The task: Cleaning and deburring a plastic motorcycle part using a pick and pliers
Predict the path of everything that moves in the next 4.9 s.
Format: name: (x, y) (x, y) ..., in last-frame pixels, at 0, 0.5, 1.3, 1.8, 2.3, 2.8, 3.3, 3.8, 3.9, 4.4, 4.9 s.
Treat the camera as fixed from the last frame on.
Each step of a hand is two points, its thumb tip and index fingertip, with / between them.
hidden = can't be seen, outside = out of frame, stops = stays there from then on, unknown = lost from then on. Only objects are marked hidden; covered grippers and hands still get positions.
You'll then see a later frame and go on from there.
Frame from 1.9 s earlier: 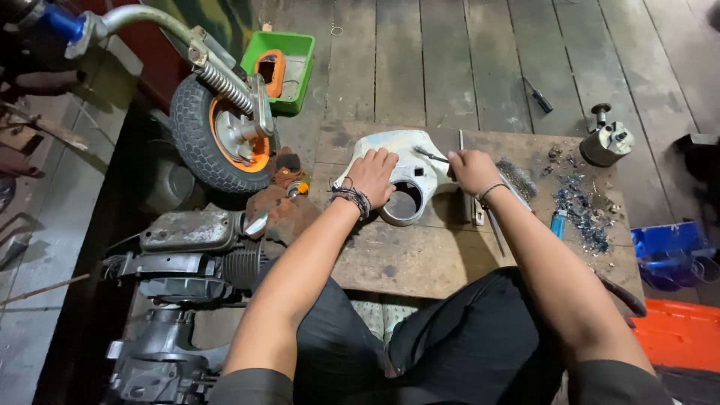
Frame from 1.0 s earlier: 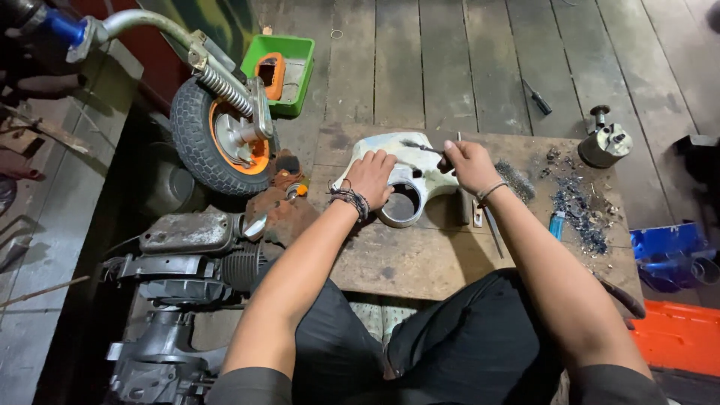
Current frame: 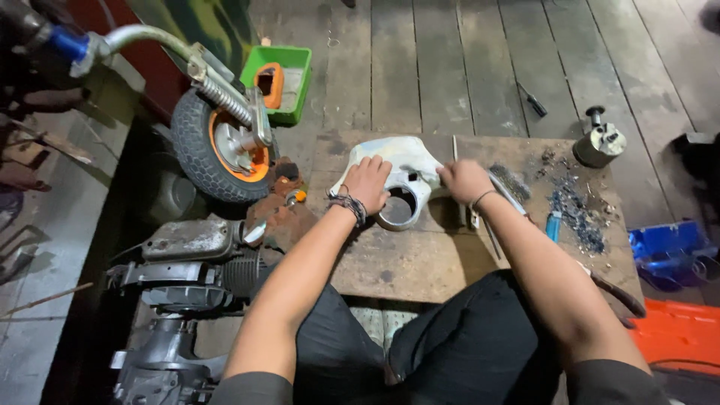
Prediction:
white plastic motorcycle headset cover: (399, 175) (400, 176) (400, 176) (401, 177) (400, 176) (402, 175) (401, 178) (404, 196) (411, 200) (403, 201) (410, 201)
small thin dark wire brush: (434, 168) (426, 163) (435, 162) (442, 167) (460, 141) (521, 188) (508, 193) stops
slim metal file with dark handle: (459, 194) (459, 194) (459, 194) (459, 194) (459, 194) (459, 194) (459, 185) (497, 171) (480, 180) (394, 209) (395, 206)
left hand: (387, 196)/(385, 171) (387, 195)/(385, 172) (389, 196)/(386, 173) (390, 194)/(391, 165) (390, 191)/(388, 167) (405, 186)/(396, 124) (397, 197)/(398, 128) (400, 216)/(403, 148) (405, 221)/(407, 152) (375, 195)/(391, 165) (393, 220)/(403, 181)
right hand: (437, 169)/(448, 178) (438, 157)/(440, 170) (440, 147)/(436, 161) (446, 150)/(443, 164) (466, 143)/(467, 148) (524, 190)/(543, 194) (445, 213)/(471, 201) (496, 180)/(510, 168) (482, 174)/(493, 160) (414, 233)/(412, 207) (413, 244)/(411, 209)

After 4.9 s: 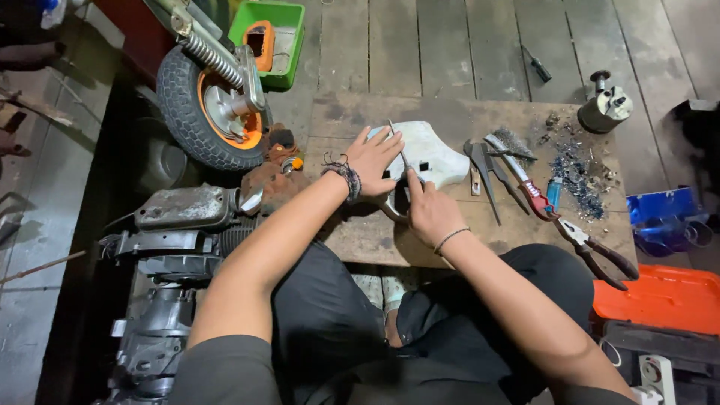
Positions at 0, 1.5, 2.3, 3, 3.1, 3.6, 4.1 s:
left hand: (394, 183)/(404, 142) (394, 177)/(401, 137) (392, 171)/(403, 135) (396, 184)/(407, 151) (393, 176)/(404, 142) (389, 168)/(400, 134) (389, 168)/(400, 136)
right hand: (416, 206)/(413, 171) (410, 192)/(408, 163) (409, 192)/(410, 162) (413, 214)/(416, 177) (407, 205)/(412, 168) stops

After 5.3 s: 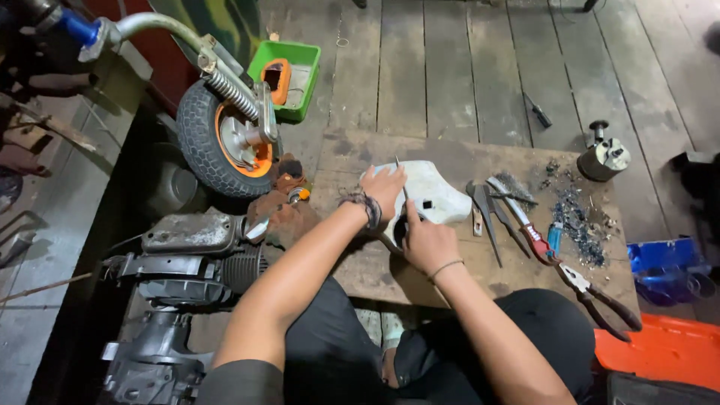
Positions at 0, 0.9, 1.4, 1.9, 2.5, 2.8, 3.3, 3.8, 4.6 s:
slim metal file with dark handle: (404, 194) (404, 193) (403, 192) (407, 203) (405, 204) (404, 209) (399, 210) (399, 200) (409, 203)
left hand: (393, 202)/(406, 175) (391, 200)/(403, 173) (390, 200)/(402, 173) (394, 209)/(407, 183) (392, 210)/(405, 183) (392, 215)/(404, 189) (389, 215)/(399, 191) (389, 209)/(397, 181) (397, 213)/(409, 184)
right hand: (404, 239)/(411, 203) (408, 236)/(411, 200) (408, 237)/(412, 202) (414, 248)/(416, 208) (408, 249)/(412, 211) (409, 255)/(412, 216) (404, 257)/(406, 218) (402, 247)/(404, 210) (410, 247)/(416, 212)

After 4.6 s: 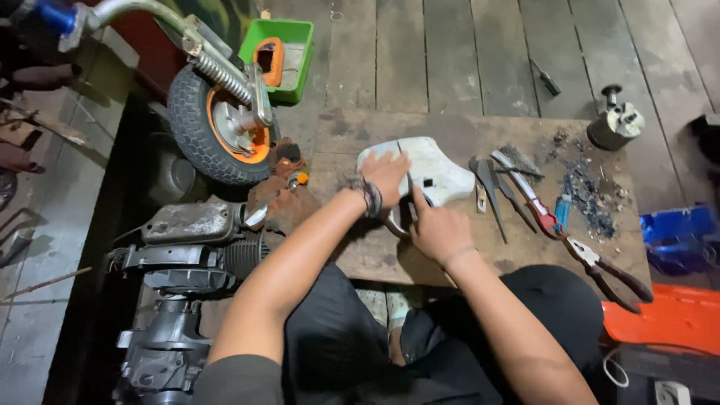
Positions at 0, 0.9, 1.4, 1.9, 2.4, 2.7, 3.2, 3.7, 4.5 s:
slim metal file with dark handle: (408, 180) (417, 173) (421, 170) (419, 171) (411, 180) (403, 174) (401, 180) (397, 191) (392, 191)
left hand: (398, 191)/(410, 161) (401, 178)/(418, 154) (403, 183)/(421, 154) (406, 175)/(420, 153) (399, 176)/(413, 159) (393, 175)/(401, 154) (388, 185)/(399, 159) (391, 192)/(399, 169) (386, 192)/(391, 169)
right hand: (411, 225)/(417, 188) (417, 219)/(423, 182) (416, 221)/(426, 182) (415, 219)/(424, 180) (412, 225)/(419, 186) (403, 218)/(408, 181) (404, 224)/(407, 185) (403, 240)/(405, 198) (399, 240)/(399, 197)

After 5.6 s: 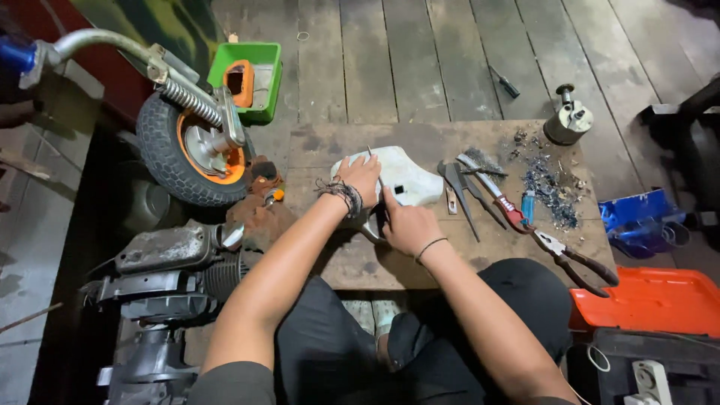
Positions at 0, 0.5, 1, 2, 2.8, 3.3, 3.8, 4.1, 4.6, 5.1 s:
slim metal file with dark handle: (380, 183) (388, 193) (392, 198) (413, 187) (404, 185) (401, 183) (403, 189) (404, 178) (410, 182) (412, 193)
left hand: (373, 191)/(379, 164) (376, 194)/(388, 173) (381, 202)/(391, 177) (405, 191)/(416, 169) (397, 188)/(405, 168) (395, 188)/(403, 167) (398, 193)/(406, 173) (396, 181)/(406, 163) (401, 186)/(408, 166) (409, 191)/(411, 176)
right hand: (386, 227)/(388, 191) (392, 235)/(394, 197) (402, 241)/(402, 202) (407, 222)/(418, 190) (398, 225)/(409, 192) (397, 226)/(408, 191) (399, 234)/(410, 195) (401, 220)/(410, 184) (411, 218)/(414, 186) (417, 229)/(418, 195)

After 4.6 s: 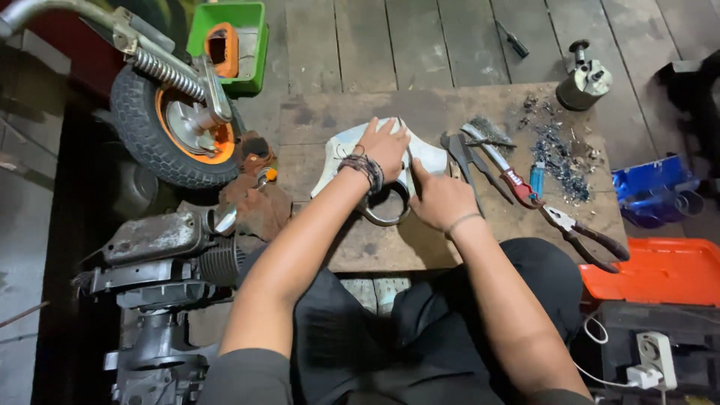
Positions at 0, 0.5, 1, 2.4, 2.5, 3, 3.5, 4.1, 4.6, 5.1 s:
slim metal file with dark handle: (411, 158) (413, 170) (414, 173) (400, 154) (396, 160) (396, 181) (391, 183) (385, 153) (382, 167) (382, 174)
left hand: (401, 160)/(409, 137) (409, 165)/(412, 149) (410, 172)/(412, 153) (393, 157)/(399, 137) (392, 159)/(396, 141) (395, 170)/(393, 158) (387, 170)/(391, 160) (373, 156)/(385, 134) (377, 163)/(381, 150) (375, 164)/(382, 160)
right hand: (413, 197)/(416, 162) (419, 210)/(419, 172) (419, 214)/(419, 177) (405, 201)/(405, 162) (403, 204)/(405, 166) (397, 219)/(400, 176) (395, 223)/(397, 181) (392, 199)/(391, 160) (389, 209)/(389, 170) (392, 218)/(391, 178)

